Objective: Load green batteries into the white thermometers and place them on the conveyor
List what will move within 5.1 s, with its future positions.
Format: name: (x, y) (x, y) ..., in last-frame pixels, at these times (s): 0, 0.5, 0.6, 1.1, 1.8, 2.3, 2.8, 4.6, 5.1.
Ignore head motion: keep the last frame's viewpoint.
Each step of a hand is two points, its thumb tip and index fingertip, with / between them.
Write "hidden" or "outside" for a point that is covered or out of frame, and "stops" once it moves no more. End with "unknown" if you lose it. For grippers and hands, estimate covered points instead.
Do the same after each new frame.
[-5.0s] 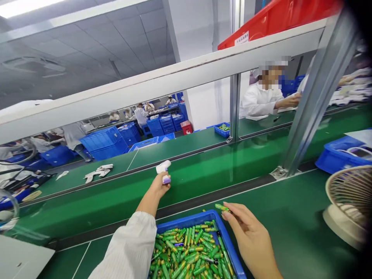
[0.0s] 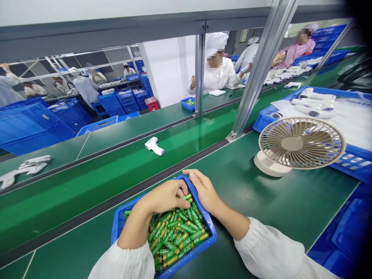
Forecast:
pair of green batteries: (187, 198) (187, 168) (185, 167) (186, 169) (189, 170) (188, 170) (190, 171) hidden hidden
left hand: (190, 207)/(186, 198) (192, 170)/(193, 167) (190, 168)/(191, 166) (189, 169)/(188, 163) (191, 174)/(190, 160) (188, 174)/(188, 159) (188, 173)/(191, 165) unknown
right hand: (191, 173)/(183, 174) (194, 171)/(187, 168) (192, 173)/(192, 163) (188, 177)/(188, 171) (193, 172)/(190, 166) (190, 173)/(185, 174) (190, 172)/(186, 174) unknown

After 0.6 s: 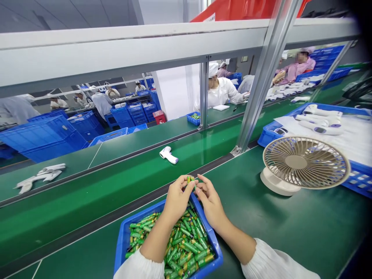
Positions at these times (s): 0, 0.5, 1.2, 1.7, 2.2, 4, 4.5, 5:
left hand: (195, 181)/(196, 179) (194, 182)/(193, 176) (196, 188)/(195, 173) (193, 187)/(193, 172) (193, 186)/(196, 178) unknown
right hand: (197, 187)/(197, 176) (193, 190)/(193, 184) (198, 186)/(195, 180) (195, 187)/(190, 187) (195, 186)/(191, 188) unknown

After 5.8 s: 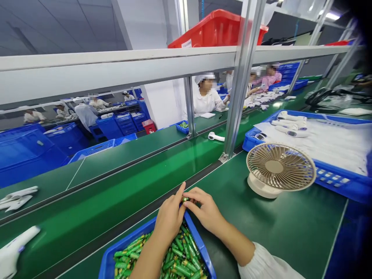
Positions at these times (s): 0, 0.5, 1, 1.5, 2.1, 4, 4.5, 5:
white infrared thermometer: (15, 250) (15, 250) (68, 206) (173, 185) (172, 193) hidden (153, 171) (153, 171)
pair of green batteries: (185, 199) (189, 197) (188, 194) (183, 208) (178, 209) hidden hidden hidden
left hand: (184, 202)/(184, 183) (127, 191)/(127, 184) (83, 209)/(81, 212) (175, 185)/(183, 188) (174, 187)/(182, 199) unknown
right hand: (186, 203)/(180, 197) (192, 199)/(192, 193) (191, 192)/(189, 189) (192, 215)/(185, 208) (188, 218)/(177, 211) unknown

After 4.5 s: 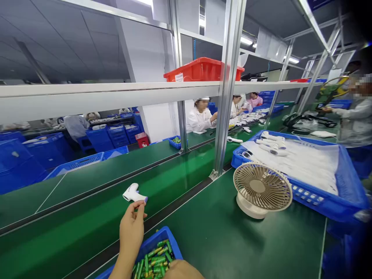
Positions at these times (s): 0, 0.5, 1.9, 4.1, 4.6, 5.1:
white infrared thermometer: hidden hidden outside outside (6, 246) (72, 205)
left hand: (144, 203)/(143, 203) (147, 203)/(146, 203) (174, 217)/(178, 227) (175, 219)/(176, 208) unknown

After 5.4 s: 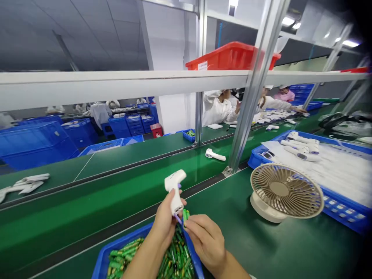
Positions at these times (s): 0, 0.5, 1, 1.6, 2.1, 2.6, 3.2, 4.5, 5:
white infrared thermometer: (175, 188) (176, 201) (174, 201) (170, 204) (170, 206) (145, 190) (153, 178) stops
pair of green batteries: (186, 216) (179, 223) (182, 217) hidden hidden hidden hidden hidden hidden
left hand: (175, 188)/(181, 190) (181, 198)/(187, 205) (182, 198)/(188, 203) (183, 200)/(189, 205) (181, 202)/(189, 207) (154, 187)/(155, 188) (139, 191)/(136, 187) (153, 187)/(152, 186) (153, 188)/(153, 187)
right hand: (192, 227)/(184, 221) (188, 238)/(176, 232) (183, 240)/(185, 205) (188, 219)/(185, 217) (188, 218)/(185, 217) (186, 213)/(184, 201) (181, 214)/(177, 214) (153, 270)/outside outside

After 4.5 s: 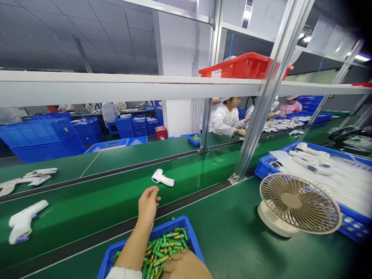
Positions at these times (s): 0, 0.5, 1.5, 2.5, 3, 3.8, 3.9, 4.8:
green battery: hidden hidden hidden (194, 204) (194, 205) (185, 215) stops
left hand: (159, 188)/(158, 188) (159, 189)/(159, 188) (156, 188)/(157, 188) (178, 248)/(177, 251) (176, 259)/(181, 248) (177, 203)/(171, 202) (180, 206)/(174, 204) (183, 210)/(178, 205)
right hand: (156, 275)/outside outside outside (192, 211)/(195, 196) (193, 212)/(196, 205) (186, 221)/(182, 213) (186, 220)/(183, 211) (185, 218)/(180, 211)

